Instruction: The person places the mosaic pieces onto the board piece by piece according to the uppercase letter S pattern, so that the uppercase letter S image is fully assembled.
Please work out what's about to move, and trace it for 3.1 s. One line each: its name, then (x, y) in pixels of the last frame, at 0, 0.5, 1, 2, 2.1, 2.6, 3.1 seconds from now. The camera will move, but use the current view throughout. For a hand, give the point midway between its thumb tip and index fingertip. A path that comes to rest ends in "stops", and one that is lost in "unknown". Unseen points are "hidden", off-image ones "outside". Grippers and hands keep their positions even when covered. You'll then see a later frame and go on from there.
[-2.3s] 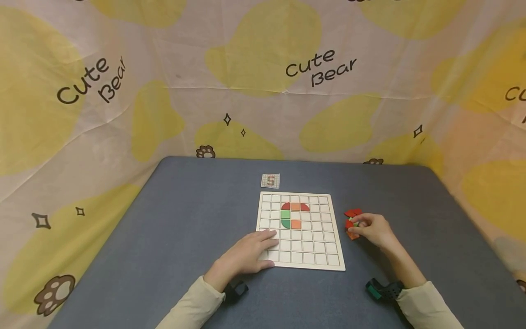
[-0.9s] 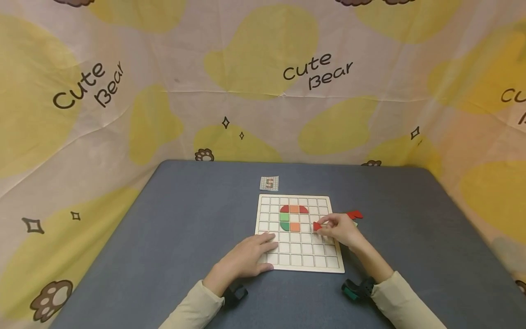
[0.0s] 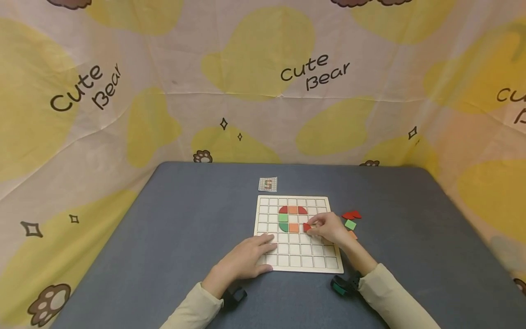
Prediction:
right hand: (305, 230) (303, 229) (302, 230) (311, 230) (313, 230) (325, 231) (338, 228)

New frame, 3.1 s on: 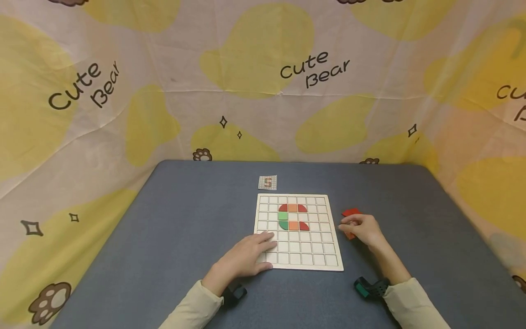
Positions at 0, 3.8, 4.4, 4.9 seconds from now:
light green square tile: hidden (323, 230) (314, 234) (309, 236)
right hand: (338, 226) (322, 232) (313, 236) (308, 238)

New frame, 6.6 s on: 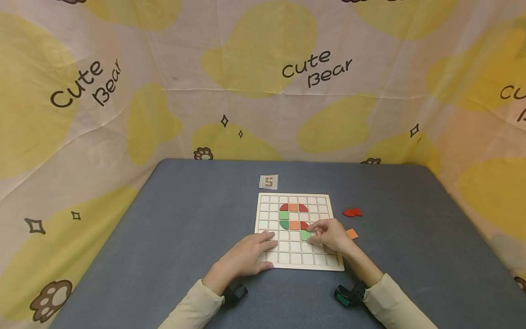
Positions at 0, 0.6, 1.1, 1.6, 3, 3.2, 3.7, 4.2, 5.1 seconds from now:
red quarter-circle tile: (348, 213) (348, 213) (348, 213) hidden (347, 215) (348, 215) (348, 215) (347, 216) (336, 225)
right hand: (305, 237) (314, 232) (326, 226) (337, 220) (344, 216) (344, 216) (343, 218) (342, 219) (330, 228)

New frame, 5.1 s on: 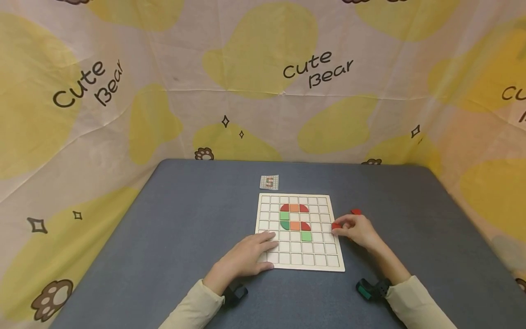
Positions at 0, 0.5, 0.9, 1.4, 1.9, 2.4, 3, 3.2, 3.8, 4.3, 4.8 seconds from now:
red quarter-circle tile: (336, 226) (330, 230) (325, 233) (320, 235) (316, 239) (311, 243) (308, 245) stops
right hand: (330, 229) (324, 233) (320, 236) (314, 239) (310, 242) (306, 248) stops

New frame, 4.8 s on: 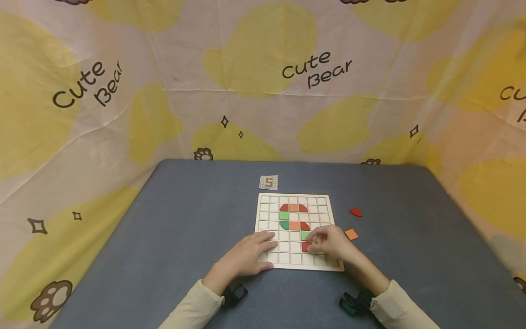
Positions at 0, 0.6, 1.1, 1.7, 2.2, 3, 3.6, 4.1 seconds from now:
right hand: (305, 247) (318, 242) (331, 237) (342, 236) (348, 236) (350, 237) (347, 236) (340, 234)

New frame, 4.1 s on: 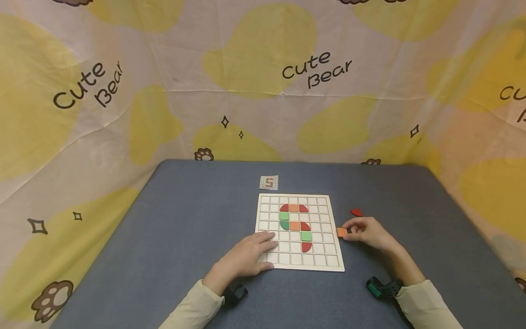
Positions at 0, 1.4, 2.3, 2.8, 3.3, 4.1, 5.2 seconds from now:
orange square tile: (342, 232) (318, 237) (307, 240) (302, 242) (298, 245) stops
right hand: (340, 234) (316, 239) (306, 243) (299, 245) (296, 247) (295, 248) (301, 242)

